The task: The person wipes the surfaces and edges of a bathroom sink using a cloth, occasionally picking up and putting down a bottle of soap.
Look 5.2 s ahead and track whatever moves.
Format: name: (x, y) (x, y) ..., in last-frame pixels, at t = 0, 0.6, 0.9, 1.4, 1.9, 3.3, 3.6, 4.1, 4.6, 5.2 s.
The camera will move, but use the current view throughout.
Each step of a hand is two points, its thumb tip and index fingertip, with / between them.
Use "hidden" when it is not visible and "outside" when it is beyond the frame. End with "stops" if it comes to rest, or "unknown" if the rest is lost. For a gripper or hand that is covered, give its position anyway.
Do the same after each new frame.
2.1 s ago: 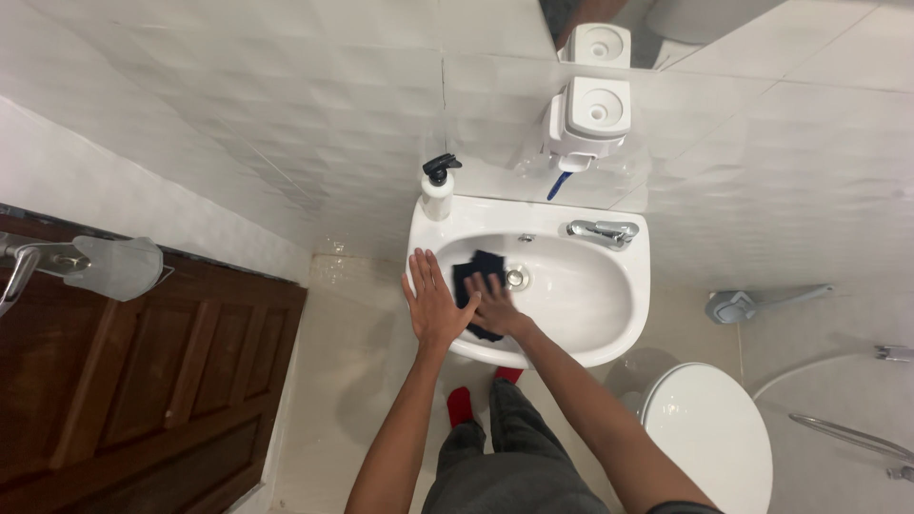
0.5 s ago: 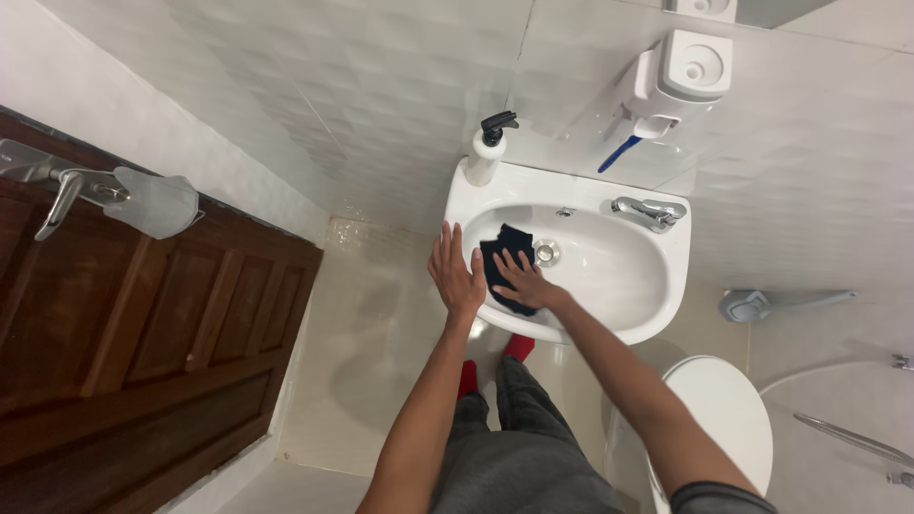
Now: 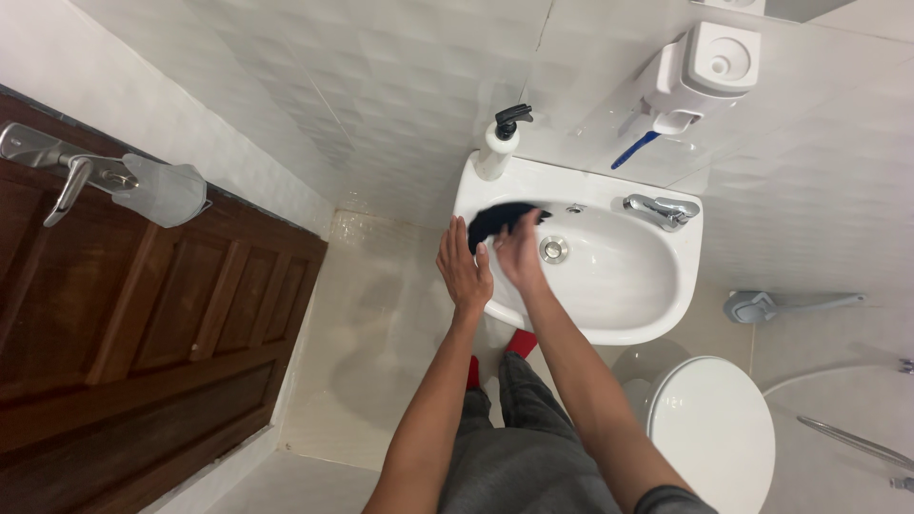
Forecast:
dark cleaning cloth: (503, 223) (492, 272) (555, 253) (543, 296) (510, 289) (529, 269) (524, 304) (518, 279) (558, 322) (509, 283)
left hand: (483, 243)/(460, 218) (480, 248)/(454, 221) (484, 250)/(455, 223) (485, 245)/(456, 219) (486, 247)/(458, 224) (503, 257)/(468, 226) (512, 260)/(481, 226) (501, 260)/(471, 230) (503, 268)/(482, 238) (499, 269)/(484, 242)
right hand: (537, 209)/(512, 214) (505, 263)/(486, 261) (530, 266)/(532, 251) (549, 278)/(527, 309) (506, 287)/(488, 299) (506, 288)/(503, 276) (537, 286)/(513, 309) (501, 311)/(495, 298) (561, 306)/(552, 314) (479, 305)/(481, 280)

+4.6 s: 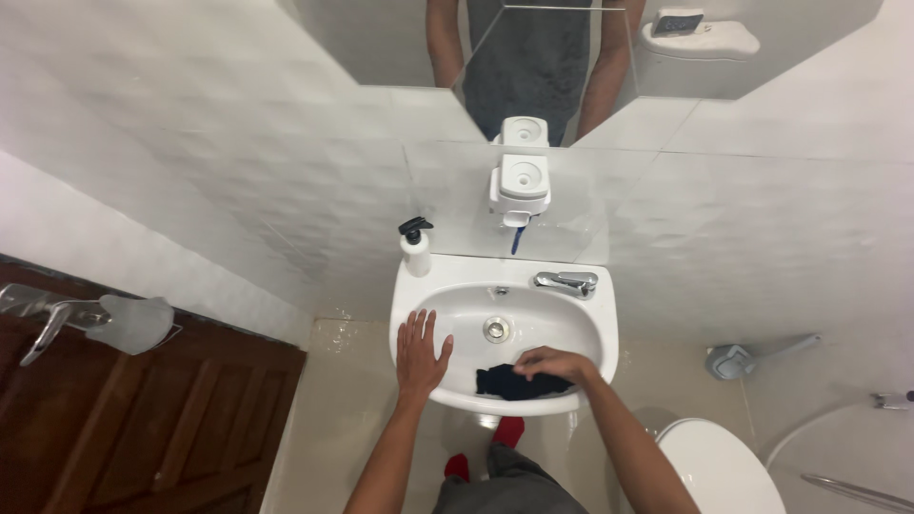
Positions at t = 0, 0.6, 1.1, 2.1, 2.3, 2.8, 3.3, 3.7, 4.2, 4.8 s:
dark cleaning cloth: (518, 381) (471, 350) (443, 330) (476, 304) (522, 309) (483, 296) (493, 291) (508, 281) (536, 308) (570, 286)
left hand: (449, 336)/(429, 311) (446, 338)/(433, 315) (423, 327)/(430, 311) (429, 311)/(434, 294) (441, 311)/(446, 295) (433, 307)/(436, 293) (453, 303)/(457, 290) (474, 296)/(478, 284) (498, 289)/(499, 279) (534, 284)/(528, 262)
right hand: (516, 364)/(514, 374) (444, 375)/(447, 351) (435, 318)/(424, 325) (507, 282)/(498, 287) (529, 284)/(540, 295) (450, 313)/(480, 295) (461, 318)/(475, 290) (515, 302)/(507, 266) (545, 333)/(541, 298) (557, 304)/(559, 263)

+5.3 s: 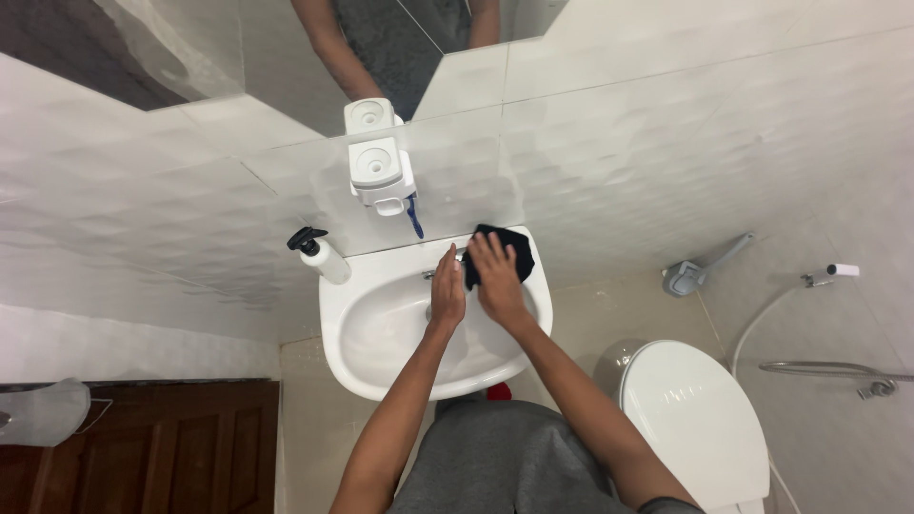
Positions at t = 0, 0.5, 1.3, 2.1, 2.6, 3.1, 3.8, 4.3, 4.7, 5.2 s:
dark cleaning cloth: (500, 256) (501, 258) (478, 277) (479, 279) (488, 276) (494, 282) (529, 304) (527, 298) (516, 281) (519, 302)
left hand: (455, 263)/(453, 245) (454, 263)/(454, 245) (442, 265)/(450, 249) (433, 258)/(437, 249) (439, 257)/(442, 250) (436, 258)/(438, 249) (518, 302)/(523, 299) (517, 300)/(511, 281) (504, 289)/(494, 277) (499, 296)/(490, 283)
right hand: (489, 280)/(472, 241) (499, 292)/(501, 250) (472, 301)/(469, 262) (489, 309)/(472, 265) (495, 294)/(491, 251) (503, 312)/(493, 269) (554, 279)/(544, 279) (557, 303)/(578, 304) (509, 290)/(539, 266) (515, 304)/(536, 284)

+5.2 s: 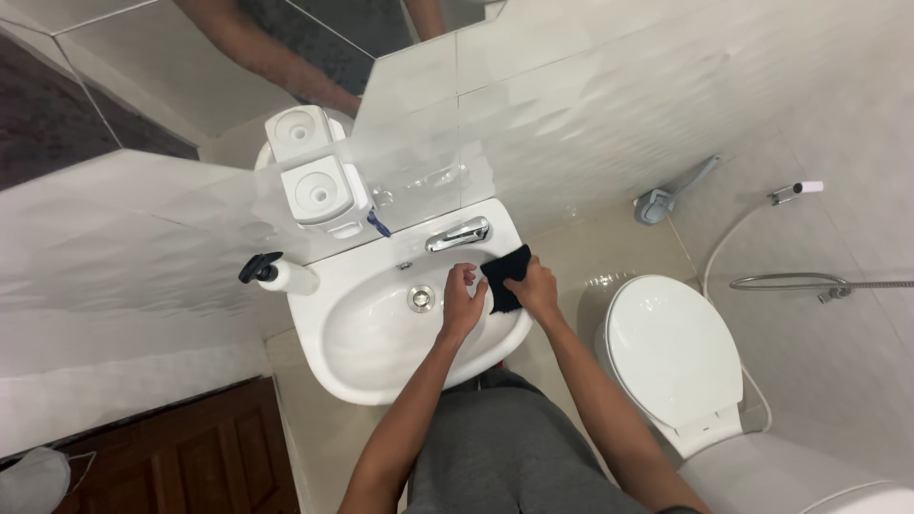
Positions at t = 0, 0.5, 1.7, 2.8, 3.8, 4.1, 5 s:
dark cleaning cloth: (507, 277) (490, 254) (518, 286) (509, 299) (498, 284) (480, 307) (449, 323)
left hand: (486, 278)/(474, 266) (487, 280)/(480, 272) (536, 321)/(512, 295) (531, 323)/(522, 316) (489, 299)/(497, 299) (474, 314)/(470, 308) (442, 314)/(448, 330)
right hand: (503, 280)/(522, 255) (486, 268)/(513, 226) (528, 290)/(516, 298) (552, 310)/(526, 299) (527, 290)/(518, 283) (502, 318)/(493, 306) (486, 318)/(478, 297)

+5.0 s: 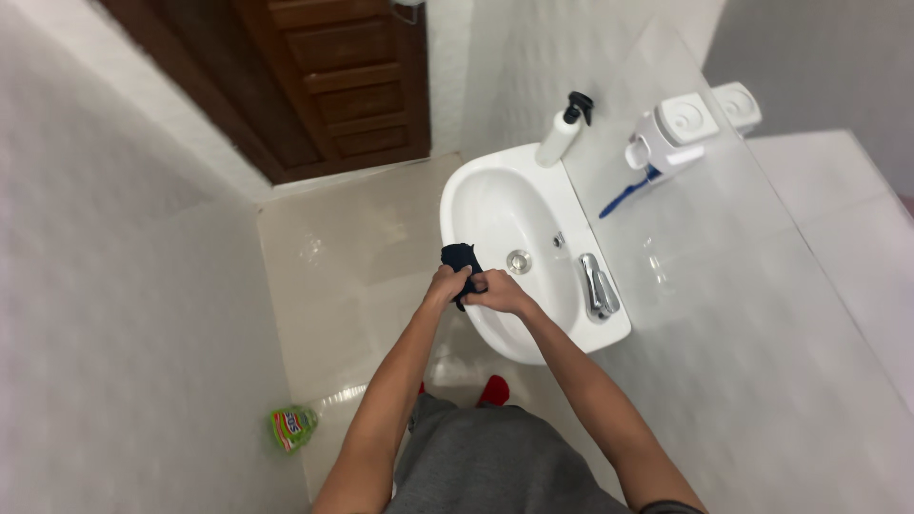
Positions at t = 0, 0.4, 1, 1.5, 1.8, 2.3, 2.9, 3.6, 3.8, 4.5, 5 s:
dark cleaning cloth: (461, 270) (460, 251) (485, 186) (494, 181) (503, 170) (505, 169) (513, 169) (511, 168) (513, 174) (517, 181) (508, 168)
white soap bottle with black nozzle: (563, 133) (563, 133) (563, 133) (539, 131) (552, 146) (561, 160) (562, 158) (558, 158) (561, 155) (557, 158) (548, 163)
left hand: (469, 266)/(449, 273) (464, 252)/(441, 251) (481, 189)/(478, 157) (490, 195)/(503, 154) (499, 198)/(524, 145) (503, 201)/(524, 143) (506, 199)/(534, 144) (512, 180)/(531, 146) (505, 188)/(530, 163) (512, 200)/(538, 182) (506, 182)/(531, 157)
right hand: (466, 302)/(485, 298) (473, 282)/(473, 272) (521, 161)/(560, 151) (519, 141)/(546, 143) (533, 150)/(553, 156) (538, 164)/(556, 171) (537, 165)/(557, 170) (533, 168)/(551, 172) (535, 167)/(551, 171) (533, 171)/(550, 177) (520, 178)/(535, 182)

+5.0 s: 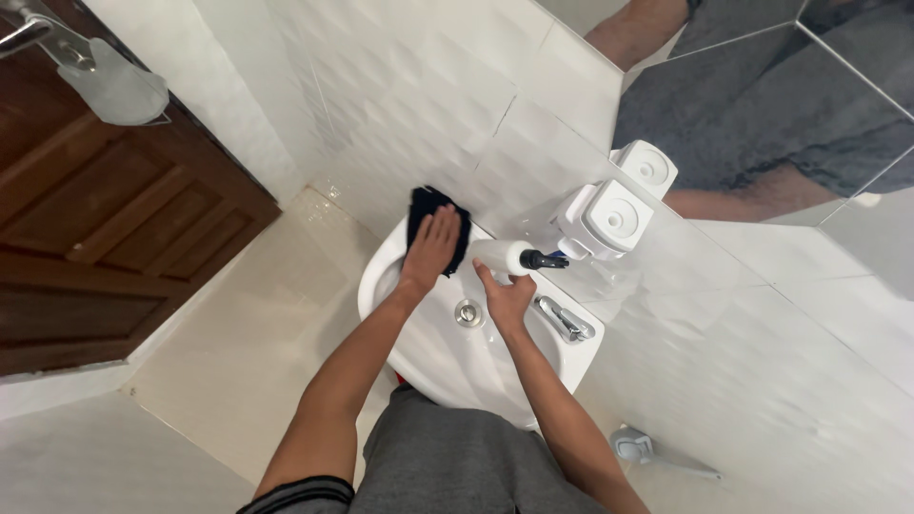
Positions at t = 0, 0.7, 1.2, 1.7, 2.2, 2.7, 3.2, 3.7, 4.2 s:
dark cleaning cloth: (437, 230) (423, 242) (442, 229) (415, 251) (418, 247) (421, 243) (395, 284) (403, 310) (401, 278)
white soap bottle with black nozzle: (511, 257) (494, 244) (491, 227) (470, 205) stops
left hand: (442, 242)/(455, 210) (425, 260)/(408, 224) (439, 260)/(432, 196) (422, 261)/(400, 240) (426, 266)/(412, 228) (427, 267)/(418, 205) (398, 282)/(389, 274) (405, 300)/(390, 291) (404, 282)/(388, 258)
right hand: (477, 263)/(489, 254) (467, 248)/(483, 239) (468, 235)/(485, 224) (447, 219)/(466, 208) (448, 219)/(475, 202) (464, 244)/(490, 227) (448, 264)/(456, 252) (431, 305)/(430, 265) (446, 310)/(443, 269)

